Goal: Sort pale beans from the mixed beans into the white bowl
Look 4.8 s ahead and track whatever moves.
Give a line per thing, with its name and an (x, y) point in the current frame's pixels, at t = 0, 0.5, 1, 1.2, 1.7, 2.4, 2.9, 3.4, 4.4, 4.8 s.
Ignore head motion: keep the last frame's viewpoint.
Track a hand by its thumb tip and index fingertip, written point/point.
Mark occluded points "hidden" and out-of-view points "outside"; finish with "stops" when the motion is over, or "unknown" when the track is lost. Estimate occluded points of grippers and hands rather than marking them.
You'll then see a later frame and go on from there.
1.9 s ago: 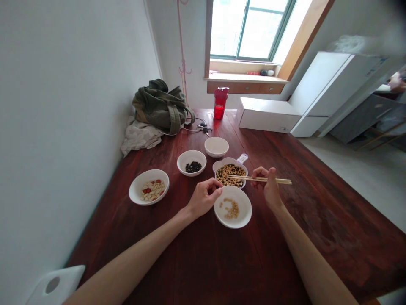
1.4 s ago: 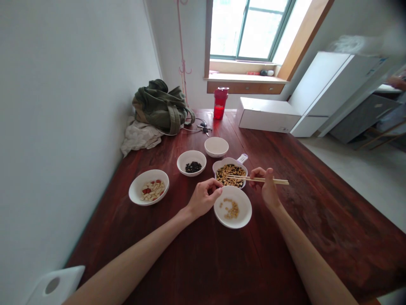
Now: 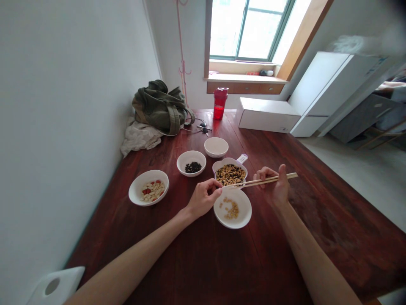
pair of wooden chopsticks: (262, 181) (261, 176) (256, 177) (256, 177) (256, 177) (256, 175) (257, 177) (258, 179) (260, 178) (257, 178)
right hand: (285, 164)/(266, 181) (276, 167)/(256, 175) (268, 168)/(251, 177) (267, 167)/(252, 177) (266, 167)/(251, 177) (270, 165)/(256, 174) (272, 167)/(254, 175) (268, 168)/(252, 178) (272, 168)/(256, 176) (268, 169)/(253, 177)

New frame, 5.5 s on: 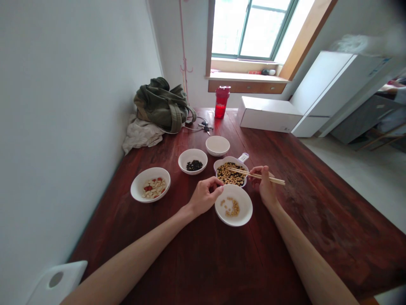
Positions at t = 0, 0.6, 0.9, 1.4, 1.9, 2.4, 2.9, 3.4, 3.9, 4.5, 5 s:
right hand: (266, 167)/(251, 174) (279, 163)/(265, 179) (281, 164)/(263, 175) (268, 167)/(252, 177) (265, 166)/(251, 176) (269, 166)/(254, 175) (263, 167)/(252, 177) (261, 168)/(251, 178) (268, 167)/(254, 176) (259, 170)/(251, 181) (259, 171)/(252, 184)

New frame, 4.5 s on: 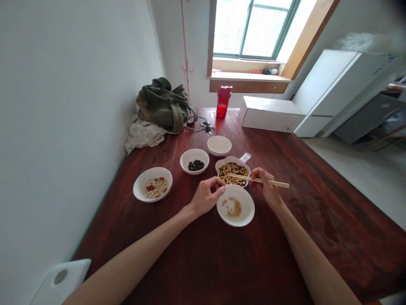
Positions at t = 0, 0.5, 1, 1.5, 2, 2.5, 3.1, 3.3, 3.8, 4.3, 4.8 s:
right hand: (261, 170)/(253, 181) (262, 171)/(254, 184) (259, 171)/(252, 182) (259, 171)/(252, 182) (263, 168)/(255, 178) (277, 165)/(267, 182) (271, 166)/(257, 178) (270, 166)/(258, 179) (276, 165)/(260, 179) (269, 167)/(258, 179) (276, 165)/(260, 177)

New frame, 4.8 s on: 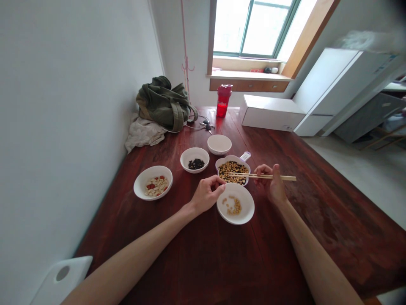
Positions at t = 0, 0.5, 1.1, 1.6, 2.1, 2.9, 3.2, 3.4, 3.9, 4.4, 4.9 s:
right hand: (276, 164)/(260, 176) (265, 166)/(256, 177) (264, 166)/(254, 176) (263, 167)/(254, 176) (270, 166)/(257, 175) (265, 167)/(253, 177) (266, 168)/(254, 178) (272, 166)/(259, 175) (282, 163)/(269, 180) (269, 166)/(254, 175) (263, 168)/(252, 176)

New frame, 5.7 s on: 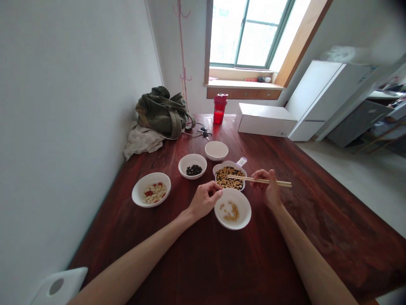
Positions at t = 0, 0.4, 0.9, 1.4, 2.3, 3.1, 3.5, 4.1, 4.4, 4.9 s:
right hand: (271, 170)/(256, 180) (266, 171)/(251, 182) (265, 170)/(251, 182) (267, 170)/(252, 181) (261, 171)/(249, 182) (261, 172)/(249, 182) (260, 172)/(249, 182) (263, 171)/(250, 181) (268, 169)/(254, 179) (272, 168)/(259, 184)

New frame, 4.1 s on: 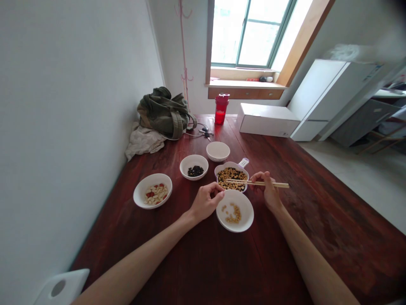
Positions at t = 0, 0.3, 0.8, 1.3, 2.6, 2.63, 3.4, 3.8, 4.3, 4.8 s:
right hand: (266, 173)/(253, 183) (271, 171)/(257, 181) (276, 169)/(262, 185) (268, 171)/(254, 184) (271, 171)/(258, 183) (272, 170)/(259, 183) (265, 173)/(254, 185) (268, 174)/(256, 185) (264, 174)/(253, 185) (264, 173)/(252, 184)

